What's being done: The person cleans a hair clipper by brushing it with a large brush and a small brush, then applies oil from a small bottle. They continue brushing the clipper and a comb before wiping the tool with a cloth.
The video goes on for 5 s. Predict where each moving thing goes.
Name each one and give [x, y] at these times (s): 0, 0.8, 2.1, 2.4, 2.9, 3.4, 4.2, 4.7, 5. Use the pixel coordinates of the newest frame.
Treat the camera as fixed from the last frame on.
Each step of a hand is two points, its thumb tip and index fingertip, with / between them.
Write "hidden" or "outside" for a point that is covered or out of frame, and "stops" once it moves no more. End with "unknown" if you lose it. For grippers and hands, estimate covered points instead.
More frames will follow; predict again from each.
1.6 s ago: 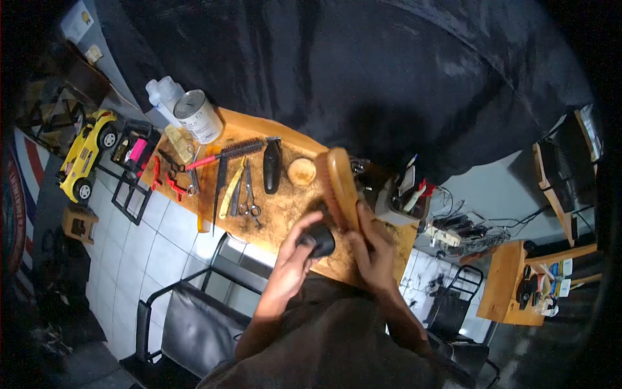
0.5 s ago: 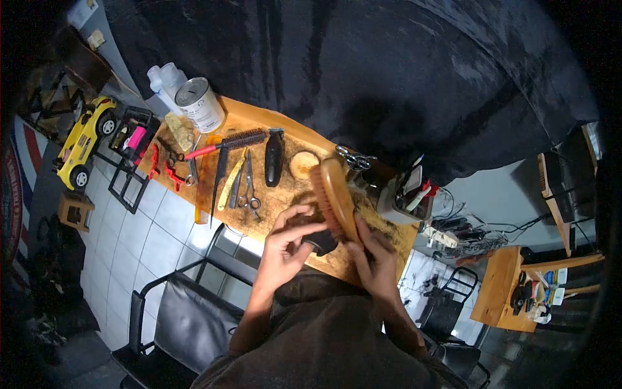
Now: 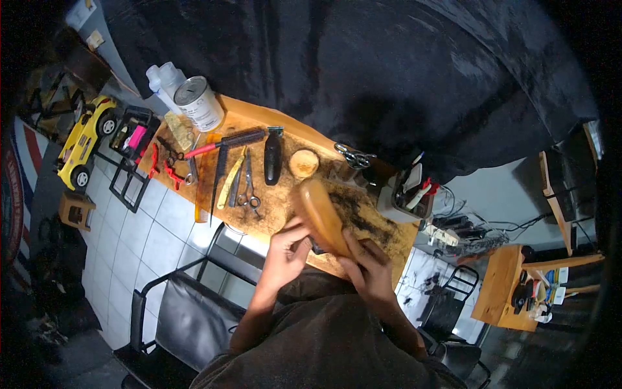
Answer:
large wooden brush: [322, 217] [339, 208] [334, 221] [331, 210] [320, 223] [344, 206] [324, 196] stops
small round black container: [318, 244] [309, 224] [304, 225] [321, 248] [314, 243] [302, 217] [301, 165] [305, 165] [306, 162]
left hand: [306, 240]/[316, 218] [303, 230]/[303, 199] [307, 230]/[297, 197] [318, 251]/[317, 238] [307, 243]/[312, 225] [293, 223]/[294, 200] [294, 155]/[295, 144] [296, 155]/[299, 143] [297, 148]/[299, 142]
right hand: [341, 262]/[347, 233] [353, 253]/[361, 226] [351, 263]/[357, 235] [350, 251]/[356, 223] [344, 260]/[348, 234] [354, 245]/[365, 219] [338, 235]/[346, 205] [337, 232]/[345, 202] [336, 229]/[344, 201]

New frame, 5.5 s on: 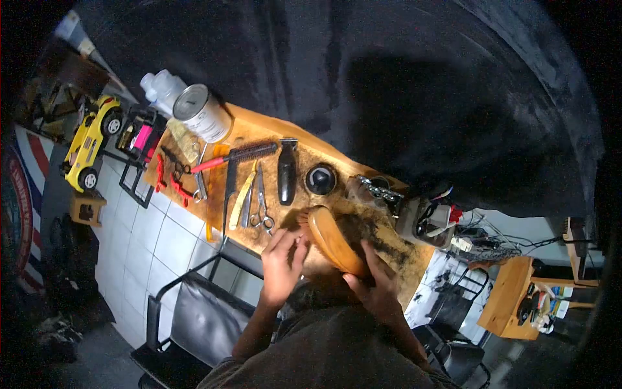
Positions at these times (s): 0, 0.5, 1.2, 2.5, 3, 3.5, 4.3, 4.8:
large wooden brush: [333, 240] [295, 267] [312, 175] [305, 196] [370, 272] [327, 319] [373, 272] [353, 319]
black hair clipper: [287, 173] [287, 173] [287, 173] [291, 208] [312, 254] [329, 267] [332, 297] [335, 280]
left hand: [302, 241]/[302, 233] [273, 272]/[272, 267] [253, 211]/[255, 199] [278, 233]/[287, 203] [292, 266]/[306, 252] [322, 293]/[333, 280] [324, 294]/[350, 286] [332, 285]/[350, 286]
right hand: [348, 274]/[362, 244] [311, 300]/[322, 276] [295, 216]/[317, 201] [282, 242]/[306, 217] [353, 308]/[367, 296] [347, 339]/[353, 315] [385, 297]/[398, 279] [370, 338]/[378, 315]

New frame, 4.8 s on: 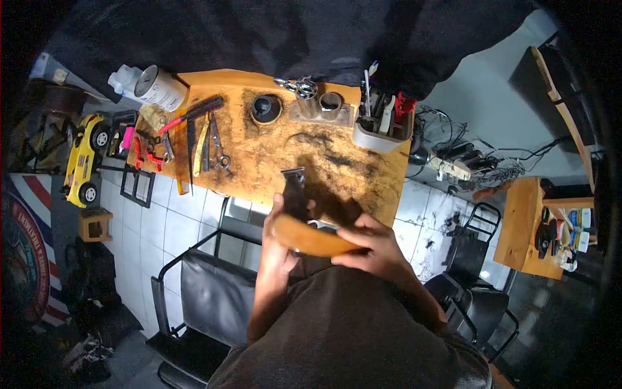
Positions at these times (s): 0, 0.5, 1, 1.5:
large wooden brush: [313, 238] [326, 205] [317, 166] [322, 187]
black hair clipper: [295, 204] [287, 216] [302, 221] [312, 218]
left hand: [277, 197]/[302, 200] [266, 200]/[289, 197] [302, 208]/[306, 204] [322, 214]/[320, 202]
right hand: [340, 263]/[343, 231] [356, 253]/[360, 218] [338, 218]/[344, 186] [347, 230]/[352, 195]

